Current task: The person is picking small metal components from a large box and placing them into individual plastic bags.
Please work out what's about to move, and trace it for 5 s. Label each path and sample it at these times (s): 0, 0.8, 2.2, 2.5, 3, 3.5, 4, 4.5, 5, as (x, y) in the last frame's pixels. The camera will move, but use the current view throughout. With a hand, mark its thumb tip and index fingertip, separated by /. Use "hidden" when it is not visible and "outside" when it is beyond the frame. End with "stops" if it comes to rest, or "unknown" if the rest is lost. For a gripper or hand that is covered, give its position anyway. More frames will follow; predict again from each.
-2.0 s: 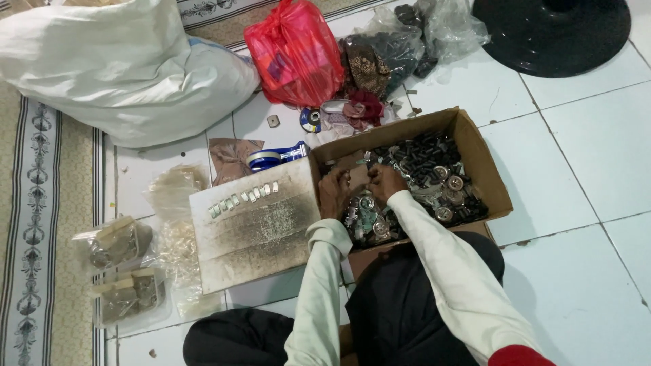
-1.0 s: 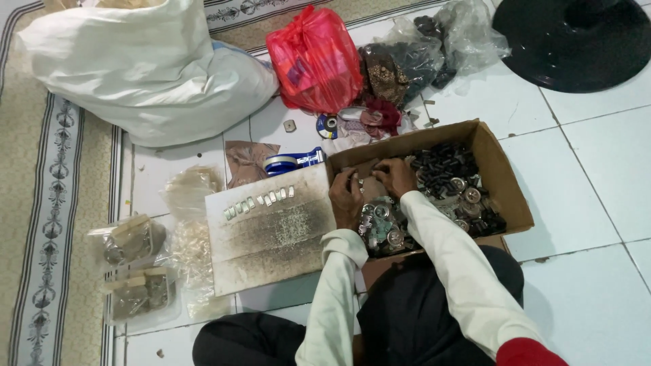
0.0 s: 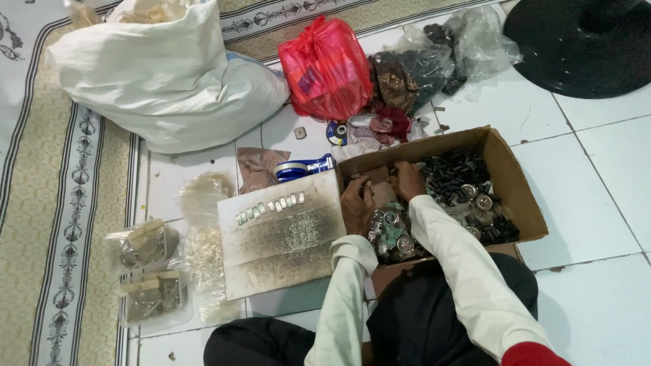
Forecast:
small silver metal clip: hidden (333, 199) (315, 195) (317, 194) (314, 198) (319, 189) stops
left hand: (367, 182)/(369, 178) (311, 202)/(309, 197) (301, 208)/(297, 205) (302, 207)/(299, 205) (302, 207)/(298, 206) (301, 207)/(298, 205) (357, 210)/(358, 198) (362, 190)/(359, 190) (371, 194)/(372, 193)
right hand: (390, 173)/(392, 172) (333, 200)/(332, 192) (322, 185)/(311, 182) (325, 197)/(316, 192) (325, 197)/(321, 195) (351, 181)/(348, 177) (374, 198)/(367, 190) (375, 190)/(374, 183) (388, 186)/(388, 179)

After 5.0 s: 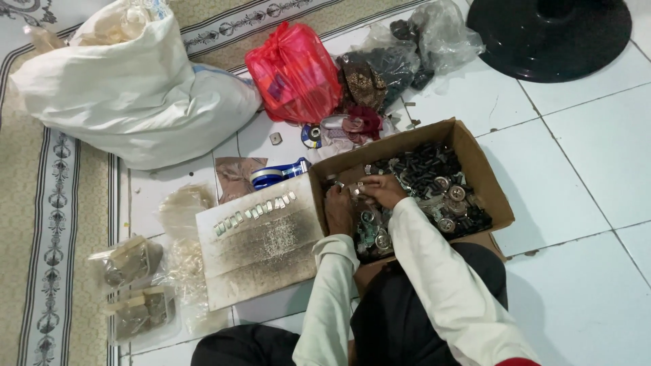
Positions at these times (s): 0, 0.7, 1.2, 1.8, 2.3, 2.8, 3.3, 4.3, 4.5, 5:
small silver metal clip: hidden (354, 198) (348, 195) (349, 194) (272, 228) (227, 237) (224, 241) (215, 246) stops
small silver metal clip: (360, 186) (364, 199) (359, 200) (357, 188) (310, 219) (226, 233) (226, 239) (220, 244) stops
left hand: (344, 198)/(345, 196) (357, 204)/(351, 194) (344, 199)/(344, 192) (350, 197)/(348, 191) (273, 228)/(269, 224) (226, 239)/(225, 236) (221, 246)/(218, 241) (344, 205)/(343, 199) (346, 200)/(345, 201) (342, 190)/(340, 185)
right hand: (359, 188)/(360, 181) (364, 197)/(360, 190) (361, 200)/(361, 194) (352, 192)/(354, 186) (310, 217)/(313, 211) (229, 231)/(232, 226) (232, 235)/(235, 228) (361, 203)/(348, 191) (358, 196)/(351, 195) (349, 192)/(349, 189)

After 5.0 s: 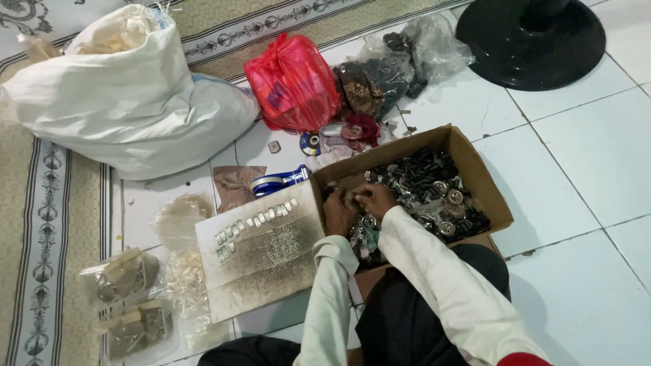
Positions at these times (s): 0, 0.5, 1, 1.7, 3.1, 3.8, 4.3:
small silver metal clip: hidden (353, 193) (356, 187) (292, 225) (232, 250) stops
small silver metal clip: hidden (361, 192) (368, 180) (328, 216) (247, 240) (241, 247) (241, 247)
left hand: (348, 194)/(346, 190) (356, 190)/(354, 188) (353, 192)/(351, 182) (291, 227)/(286, 222) (236, 252)/(230, 251) (345, 212)/(341, 199) (344, 206)/(341, 199)
right hand: (356, 196)/(355, 193) (357, 196)/(357, 192) (363, 187)/(362, 183) (328, 219)/(326, 206) (251, 240)/(247, 235) (350, 201)/(347, 196) (350, 195)/(354, 197)

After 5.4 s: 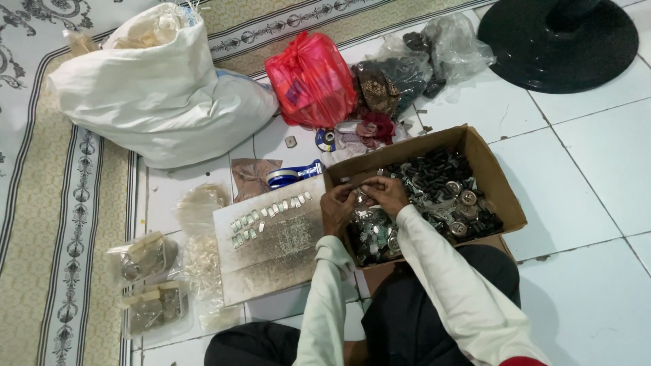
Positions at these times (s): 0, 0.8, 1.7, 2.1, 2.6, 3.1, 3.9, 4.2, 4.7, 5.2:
small silver metal clip: (356, 189) (354, 190) (351, 190) (336, 197) (270, 223) stops
small silver metal clip: (364, 187) (361, 186) (359, 188) (360, 185) (280, 220) (275, 222) (279, 220) (280, 220) (278, 220) (279, 226)
left hand: (356, 192)/(354, 185) (356, 194)/(351, 184) (353, 190)/(351, 183) (339, 201)/(335, 194) (270, 227)/(268, 222) (264, 237)/(265, 223) (264, 247)/(262, 225) (263, 245)/(261, 224) (263, 237)/(261, 225) (354, 232)/(359, 218)
right hand: (361, 189)/(362, 183) (360, 186)/(361, 179) (353, 190)/(359, 185) (359, 183)/(360, 179) (278, 224)/(278, 218) (276, 226)/(276, 216) (278, 222)/(274, 210) (279, 228)/(279, 212) (277, 227)/(273, 211) (369, 202)/(364, 190)

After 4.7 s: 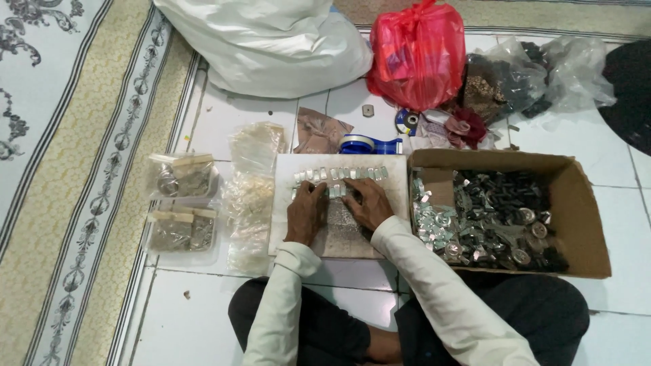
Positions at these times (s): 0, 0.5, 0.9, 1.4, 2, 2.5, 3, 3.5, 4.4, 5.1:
small silver metal clip: hidden hidden hidden (453, 193) (462, 193) (464, 194) (457, 197) (462, 197) stops
left hand: (323, 202)/(325, 189) (423, 228)/(434, 216) (429, 210)/(425, 194) (452, 199)/(447, 191) (457, 200)/(452, 192) (450, 198)/(447, 189) (444, 195)/(446, 187) (449, 205)/(446, 187) (453, 202)/(448, 188) (456, 199)/(446, 187)
right hand: (344, 197)/(344, 178) (433, 202)/(431, 188) (434, 200)/(430, 197) (443, 195)/(443, 189) (451, 196)/(451, 187) (452, 196)/(454, 189) (443, 200)/(444, 195) (450, 198)/(449, 193) (457, 198)/(455, 191) (457, 197)/(457, 191)

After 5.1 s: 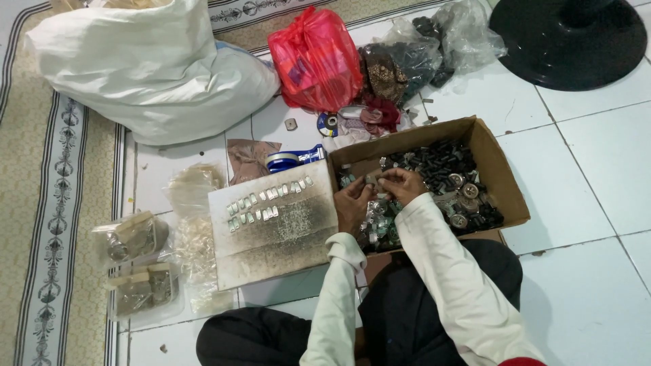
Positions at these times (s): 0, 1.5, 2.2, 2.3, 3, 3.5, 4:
small silver metal clip: (368, 180) (286, 210) stops
small silver metal clip: (380, 180) (289, 204) (290, 208) stops
left hand: (372, 184)/(364, 175) (283, 212)/(278, 215) (286, 216)/(282, 212) (286, 216)/(282, 212) (283, 217)/(280, 213) (333, 210)/(331, 202) (362, 214)/(357, 203)
right hand: (379, 181)/(380, 175) (292, 207)/(293, 199) (293, 209)/(293, 204) (297, 206)/(296, 200) (297, 204)/(299, 202) (369, 180)/(371, 174) (355, 179)/(361, 181)

